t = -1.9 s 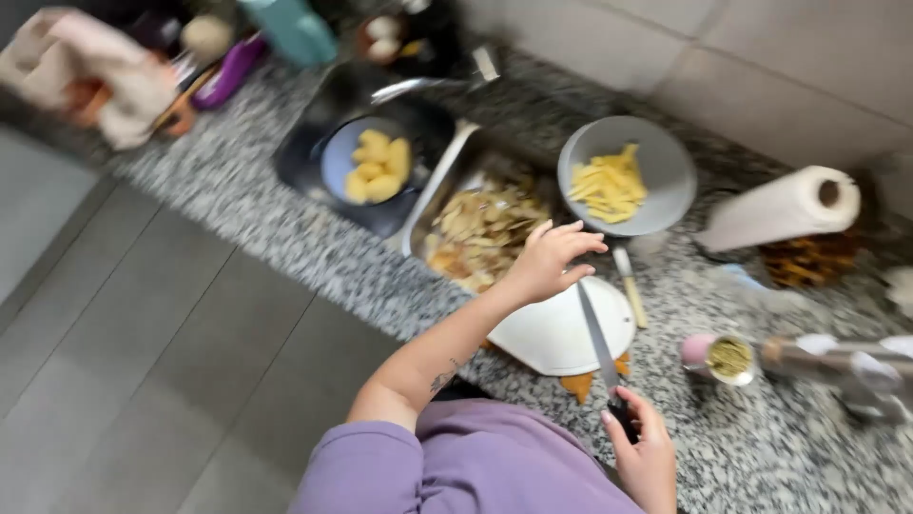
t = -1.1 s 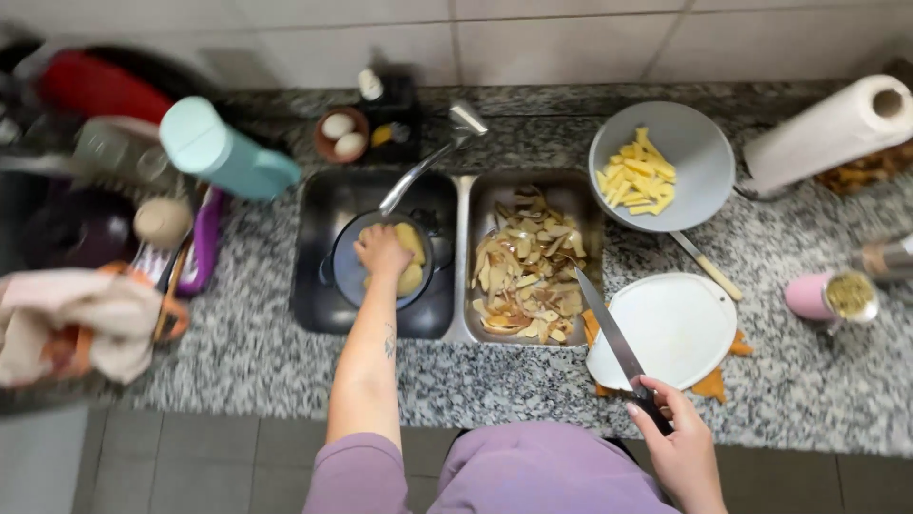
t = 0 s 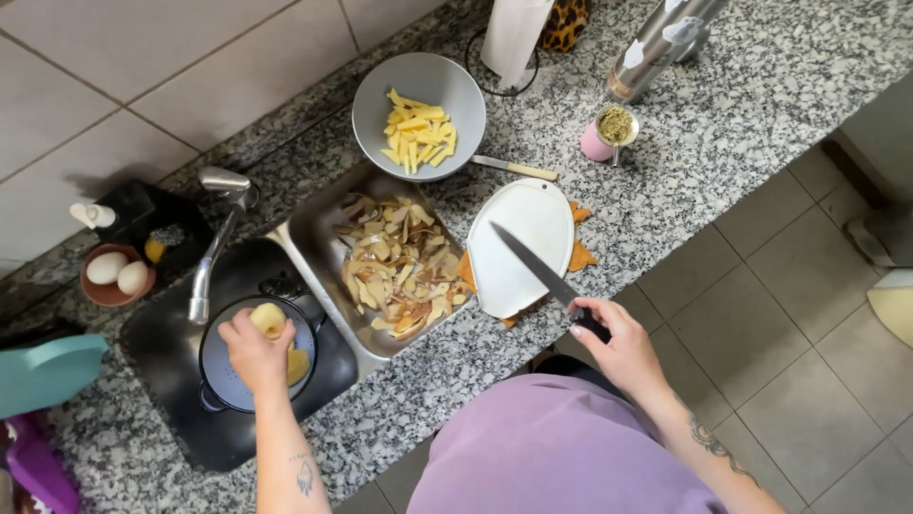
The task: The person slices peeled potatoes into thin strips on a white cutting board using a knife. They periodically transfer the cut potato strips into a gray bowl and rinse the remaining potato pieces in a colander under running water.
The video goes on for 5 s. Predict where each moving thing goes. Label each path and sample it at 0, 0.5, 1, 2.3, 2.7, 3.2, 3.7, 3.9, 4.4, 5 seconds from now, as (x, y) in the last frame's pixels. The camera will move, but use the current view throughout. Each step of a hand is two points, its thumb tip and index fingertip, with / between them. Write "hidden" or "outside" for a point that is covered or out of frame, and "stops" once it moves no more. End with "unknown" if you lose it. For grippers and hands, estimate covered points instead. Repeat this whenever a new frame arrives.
large kitchen knife with black handle: (551, 281) (610, 239) (604, 234) (573, 236) (575, 231) (589, 221) (587, 228) (586, 231) (572, 234) (586, 231)
large peeled potato: (267, 320) (525, 254) (564, 247) (556, 233) stops
left hand: (290, 324)/(250, 313) (539, 258)/(502, 238) (575, 253)/(544, 235) (571, 248)/(545, 231) (571, 250)/(550, 221) (572, 246)/(546, 232) (570, 245)/(550, 245) (569, 244)/(548, 246) (569, 247)/(542, 237) (566, 254)/(547, 245)
right hand: (575, 332)/(580, 301) (636, 269)/(630, 250) (643, 257)/(633, 248) (598, 253)/(600, 250) (594, 244)/(594, 240) (618, 240)/(615, 235) (617, 249)/(616, 242) (612, 249)/(613, 245) (590, 247)/(585, 239) (619, 249)/(613, 241)

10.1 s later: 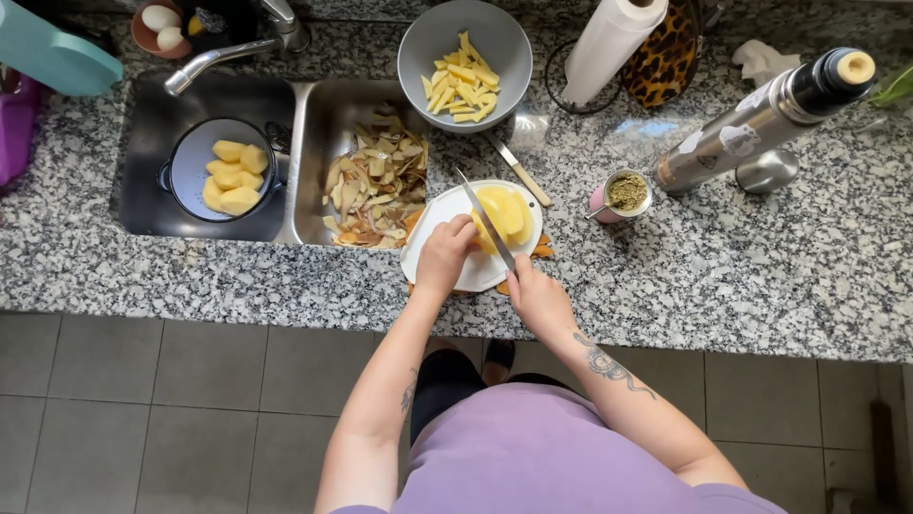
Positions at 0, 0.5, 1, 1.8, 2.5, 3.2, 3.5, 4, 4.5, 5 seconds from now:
large kitchen knife with black handle: (496, 241) (493, 241) (485, 236) (487, 237) (479, 243) (492, 235) (481, 240) (480, 243) (474, 244) (494, 260)
right hand: (509, 275)/(517, 271) (502, 274)/(512, 275) (490, 260)/(498, 254) (501, 271)/(507, 270) (488, 267)/(496, 269) (501, 266)/(507, 261) (496, 275)/(501, 272) (492, 276)/(501, 277) (486, 276)/(495, 274) (497, 273)/(498, 260)

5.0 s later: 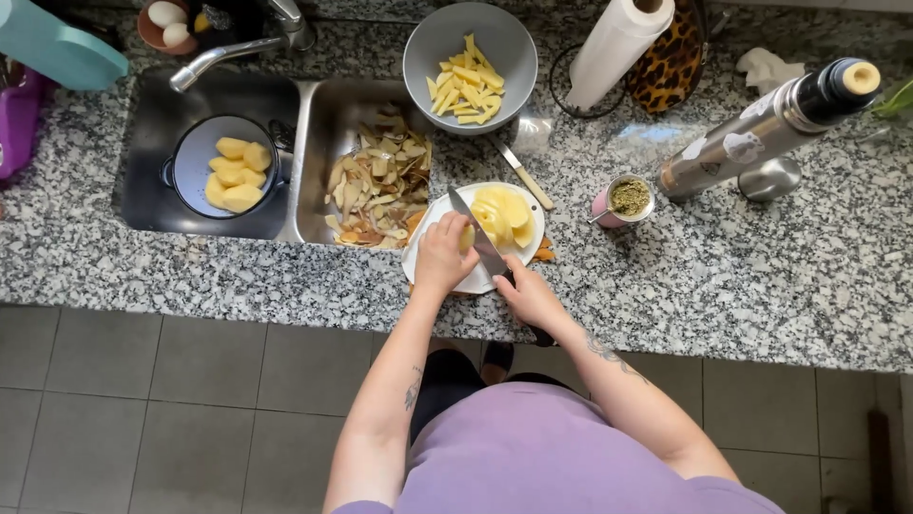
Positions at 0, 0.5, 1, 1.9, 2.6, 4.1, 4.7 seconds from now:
large kitchen knife with black handle: (494, 261) (530, 235) (542, 269) (548, 274) (544, 272) (574, 297) (576, 320)
left hand: (470, 252)/(466, 224) (493, 259)/(475, 207) (495, 258)/(477, 214) (502, 254)/(486, 214) (473, 268)/(473, 257) (483, 246)/(495, 218) (485, 257)/(493, 215)
right hand: (497, 275)/(498, 261) (529, 263)/(531, 251) (550, 302)/(551, 292) (557, 310)/(557, 296) (560, 313)/(559, 300) (573, 340)/(579, 326) (565, 368)/(572, 357)

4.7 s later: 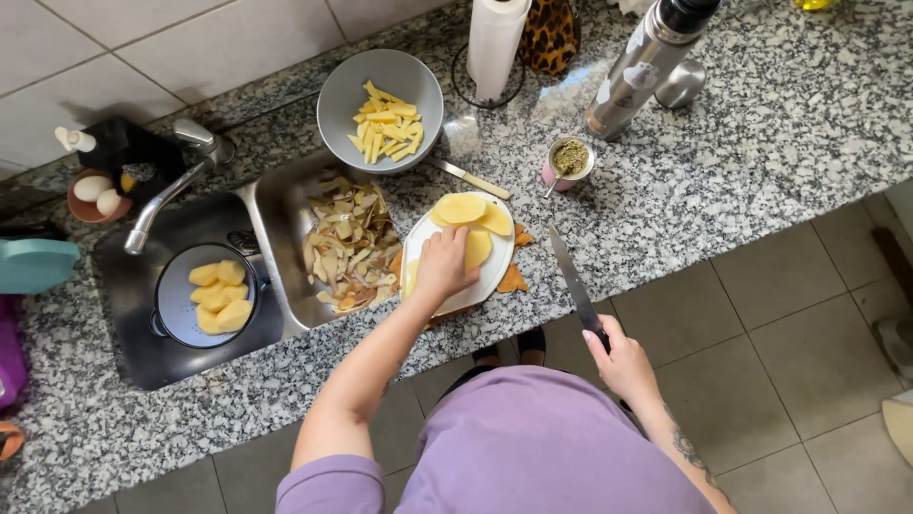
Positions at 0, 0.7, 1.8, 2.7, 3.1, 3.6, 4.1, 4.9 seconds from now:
large kitchen knife with black handle: (578, 290) (570, 299) (505, 265) (497, 249) (485, 239) (488, 248) (486, 253) (478, 249)
left hand: (475, 271)/(464, 232) (457, 236)/(465, 200) (483, 269)/(457, 217) (468, 249)/(463, 229) (468, 250)/(462, 234) stops
right hand: (588, 336)/(590, 323) (587, 347)/(588, 330) (523, 295)/(525, 285) (507, 266)/(511, 268) (499, 261)/(506, 261) (497, 263)/(503, 263) (499, 270)/(505, 268) (486, 268)/(495, 263)

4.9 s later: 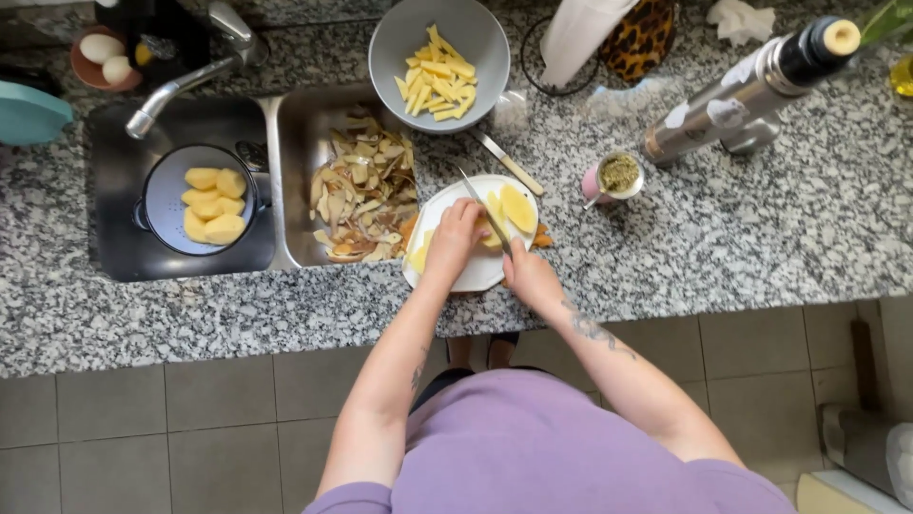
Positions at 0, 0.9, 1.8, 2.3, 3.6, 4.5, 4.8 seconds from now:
large kitchen knife with black handle: (501, 236) (501, 236) (500, 254) (493, 243) (494, 243) (520, 239) (522, 262)
large peeled potato: (494, 223) (491, 223) (497, 225) (491, 221) (497, 211) (501, 216) (513, 216)
left hand: (489, 232)/(483, 214) (485, 233)/(480, 213) (484, 236)/(475, 221) (484, 234)/(476, 220) (477, 229)/(477, 222) (477, 246)/(484, 217) (500, 275)/(515, 213)
right hand: (504, 258)/(512, 255) (504, 261)/(513, 254) (505, 273)/(514, 272) (496, 270)/(504, 266) (498, 271)/(505, 266) (533, 269)/(538, 263) (531, 280)/(538, 255)

